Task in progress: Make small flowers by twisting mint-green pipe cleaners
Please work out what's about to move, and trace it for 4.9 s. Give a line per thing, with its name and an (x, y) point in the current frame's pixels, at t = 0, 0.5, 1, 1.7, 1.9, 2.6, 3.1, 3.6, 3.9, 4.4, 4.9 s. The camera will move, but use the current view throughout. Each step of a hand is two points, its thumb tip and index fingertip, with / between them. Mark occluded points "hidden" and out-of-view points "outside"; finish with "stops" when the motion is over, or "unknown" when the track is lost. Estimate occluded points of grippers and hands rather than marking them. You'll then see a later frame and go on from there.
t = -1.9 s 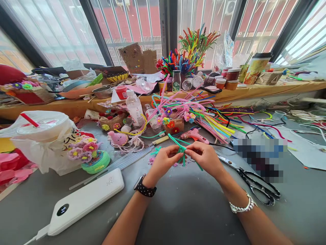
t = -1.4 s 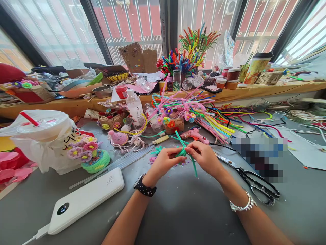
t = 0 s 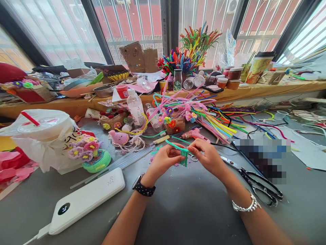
mint-green pipe cleaner with twisted-on strands: (184, 152) (183, 153) (176, 142) (178, 144) (177, 144) (184, 146) (186, 148) (186, 149) (187, 149) (184, 147) (184, 147)
left hand: (187, 159)/(185, 149) (190, 158)/(187, 153) (180, 146)/(178, 141) (180, 146)/(180, 146) (180, 145)/(179, 145) (185, 149)/(185, 148) (189, 151)/(190, 153) (191, 153)/(193, 154) (194, 155)/(194, 161) (189, 153)/(191, 160) (191, 154)/(189, 160)
right hand: (187, 149)/(189, 155) (186, 150)/(187, 157) (185, 147)/(185, 154) (180, 157)/(183, 162) (180, 157)/(183, 163) (190, 145)/(188, 146) (188, 146)/(186, 147) (188, 147)/(188, 150) (188, 145)/(190, 151) (188, 149)/(187, 151) (188, 148)/(187, 151)

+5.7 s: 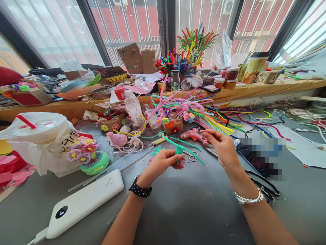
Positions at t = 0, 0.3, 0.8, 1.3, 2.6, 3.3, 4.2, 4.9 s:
mint-green pipe cleaner with twisted-on strands: (180, 149) (183, 152) (187, 148) (183, 151) (184, 151) (187, 151) (189, 147) (186, 151)
left hand: (185, 155)/(186, 162) (184, 158)/(185, 168) (176, 146)/(182, 147) (183, 158)/(185, 159) (185, 160)/(182, 167) (186, 158)/(185, 166) (177, 147)/(179, 146) (187, 159)/(184, 159)
right hand: (201, 135)/(197, 134) (182, 153)/(185, 162) (188, 145)/(190, 156) (183, 152)/(190, 160) (183, 151)/(188, 159) (185, 148)/(192, 158) (190, 143)/(195, 152) (185, 149)/(191, 157)

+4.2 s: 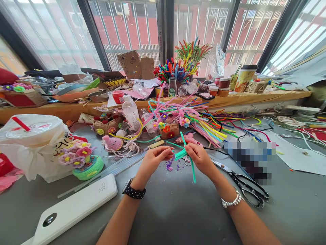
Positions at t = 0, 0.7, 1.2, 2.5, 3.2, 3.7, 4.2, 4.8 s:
mint-green pipe cleaner with twisted-on strands: (184, 152) (182, 156) (179, 150) (140, 139) (146, 147) (143, 142) (162, 146) (168, 150)
left hand: (173, 152)/(175, 151) (182, 164)/(180, 164) (180, 157)/(179, 155) (146, 141)/(152, 138) (155, 141)/(158, 142) (146, 138)/(149, 136) (164, 144)/(167, 143) (175, 152)/(175, 146)
right hand: (185, 147)/(190, 157) (181, 154)/(186, 162) (181, 155)/(183, 156) (184, 148)/(183, 153) (187, 151)/(186, 151) (189, 149)/(188, 150) (178, 156)/(180, 158) (173, 158)/(177, 162)

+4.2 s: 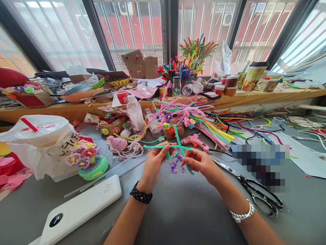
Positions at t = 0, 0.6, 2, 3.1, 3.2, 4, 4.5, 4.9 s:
mint-green pipe cleaner with twisted-on strands: (167, 148) (173, 151) (184, 161) (175, 153) (175, 151) (173, 150) (175, 151) (176, 151)
short mint-green pipe cleaner: (182, 150) (178, 152) (190, 160) (181, 163) (179, 163) (178, 159) hidden hidden
left hand: (169, 146)/(172, 145) (181, 154)/(180, 147) (193, 166)/(192, 161) (181, 155)/(178, 152) (178, 153)/(176, 150) (177, 151)/(173, 147) (178, 151)/(177, 148) (178, 152)/(178, 149)
right hand: (184, 158)/(186, 160) (178, 161)/(182, 165) (189, 153)/(190, 157) (185, 156)/(186, 159) (185, 157)/(185, 160) (175, 165)/(175, 165) (178, 163)/(177, 166) (177, 163)/(177, 169)

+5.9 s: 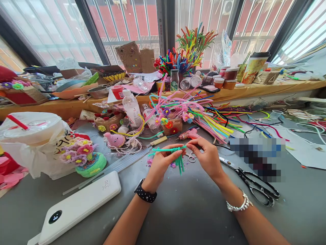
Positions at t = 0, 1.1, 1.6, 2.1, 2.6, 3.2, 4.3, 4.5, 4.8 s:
mint-green pipe cleaner with twisted-on strands: (176, 150) (172, 145) (173, 146) (174, 154) (182, 160) (177, 155) (174, 150) stops
left hand: (182, 152)/(183, 145) (178, 149)/(176, 138) (177, 151)/(173, 138) (176, 153)/(181, 149) (188, 163)/(189, 162) (185, 160)/(187, 156) (181, 152)/(181, 152) (182, 152)/(182, 150) (178, 149)/(179, 146)
right hand: (189, 145)/(187, 146) (188, 154)/(183, 152) (185, 158)/(181, 156) (184, 160)/(181, 160) (193, 146)/(194, 148) (188, 150)/(187, 150) (184, 151)/(183, 153) (185, 150)/(183, 153) (187, 150)/(183, 147)

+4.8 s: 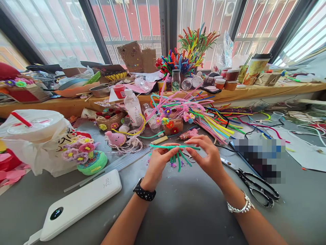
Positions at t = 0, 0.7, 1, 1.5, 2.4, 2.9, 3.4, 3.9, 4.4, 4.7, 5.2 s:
mint-green pipe cleaner with twisted-on strands: (176, 148) (170, 143) (170, 143) (179, 154) (183, 158) (172, 148) (176, 152) (182, 155) (181, 154) stops
left hand: (180, 148)/(180, 146) (172, 143)/(171, 140) (170, 143)/(170, 142) (181, 154)/(183, 155) (189, 162)/(188, 166) (179, 149)/(181, 152) (183, 154)/(185, 152) (188, 158)/(185, 154) (188, 161)/(186, 152) stops
right hand: (188, 150)/(184, 147) (171, 163)/(172, 168) (171, 163)/(173, 166) (192, 144)/(191, 147) (194, 144)/(195, 145) (181, 168)/(175, 170) (186, 156)/(184, 155) (183, 157)/(182, 157) (183, 155)/(185, 155) (182, 156)/(182, 157) (182, 155)/(181, 158)

